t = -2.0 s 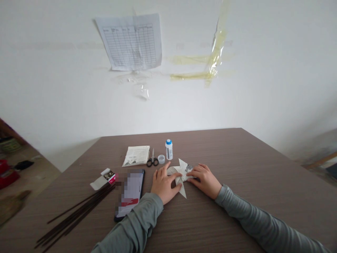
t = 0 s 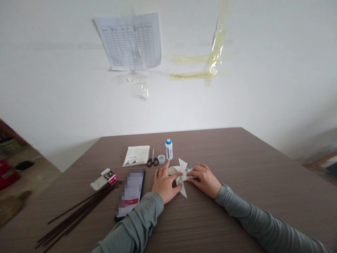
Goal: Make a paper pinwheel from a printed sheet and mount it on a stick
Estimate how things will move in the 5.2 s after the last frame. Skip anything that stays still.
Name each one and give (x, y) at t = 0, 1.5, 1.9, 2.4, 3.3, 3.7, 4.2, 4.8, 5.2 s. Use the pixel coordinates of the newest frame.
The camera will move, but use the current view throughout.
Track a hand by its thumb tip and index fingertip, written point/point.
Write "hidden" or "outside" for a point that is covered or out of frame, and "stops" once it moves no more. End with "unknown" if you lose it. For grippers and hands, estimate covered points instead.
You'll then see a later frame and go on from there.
left hand: (180, 185)/(182, 175) (177, 185)/(179, 174) (179, 185)/(181, 175) (179, 185)/(180, 173) (177, 185)/(179, 173) (173, 180)/(175, 171) (172, 177)/(174, 167) (178, 181)/(178, 173) (178, 184)/(181, 174)

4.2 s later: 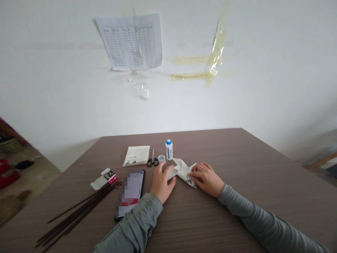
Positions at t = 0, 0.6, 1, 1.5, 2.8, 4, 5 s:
glue bottle with blue top: (169, 150) (169, 150) (169, 150) (169, 150) (169, 150) (177, 147) (194, 150)
left hand: (172, 177)/(174, 167) (178, 181)/(179, 173) (178, 184)/(181, 175) (179, 184)/(181, 175) (173, 177)/(175, 173) (173, 178)/(172, 173) (173, 179)/(172, 173)
right hand: (192, 177)/(186, 177) (190, 176)/(183, 173) (188, 175)/(182, 172) (188, 174)/(183, 172) (186, 158)/(180, 155) (186, 153)/(173, 147) (199, 153)/(188, 148)

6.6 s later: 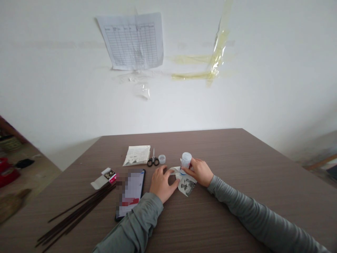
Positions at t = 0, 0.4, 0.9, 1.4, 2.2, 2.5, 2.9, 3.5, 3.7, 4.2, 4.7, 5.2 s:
glue bottle with blue top: (185, 162) (186, 162) (194, 154) (195, 152) (193, 153) (193, 153) (193, 152) (172, 150) (169, 150) stops
left hand: (175, 179)/(174, 173) (175, 180)/(174, 173) (176, 180)/(174, 173) (176, 180)/(174, 174) (178, 181)/(174, 174) (177, 182)/(174, 173) (176, 182)/(174, 174) (168, 182)/(168, 174) (168, 182)/(168, 175) (169, 182)/(168, 174) (171, 180)/(170, 173) (173, 180)/(171, 173)
right hand: (180, 167)/(187, 168) (180, 167)/(188, 168) (189, 156)/(188, 150) (192, 154)/(190, 146) (193, 157)/(192, 156) (192, 158)/(198, 155) (190, 157)/(192, 152) (168, 156)/(171, 151) (166, 158)/(168, 151) (169, 156)/(170, 148) (186, 169)/(184, 167) (185, 187)/(181, 185)

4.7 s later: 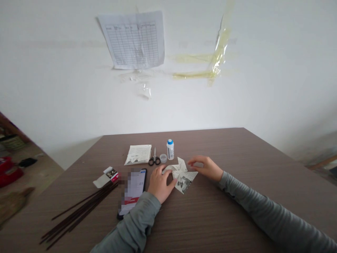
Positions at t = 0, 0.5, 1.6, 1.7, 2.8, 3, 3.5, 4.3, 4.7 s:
left hand: (173, 179)/(172, 172) (174, 179)/(173, 172) (174, 179)/(174, 171) (174, 180)/(174, 172) (177, 183)/(175, 173) (177, 183)/(176, 172) (177, 183)/(176, 168) (178, 184)/(181, 172) (179, 185)/(182, 173)
right hand: (188, 168)/(187, 166) (187, 186)/(183, 183) (188, 176)/(185, 180) (187, 176)/(185, 180) (188, 175)/(184, 176) (188, 174)/(183, 173) (188, 173)/(181, 172) (187, 172)/(180, 174) (187, 174)/(183, 173)

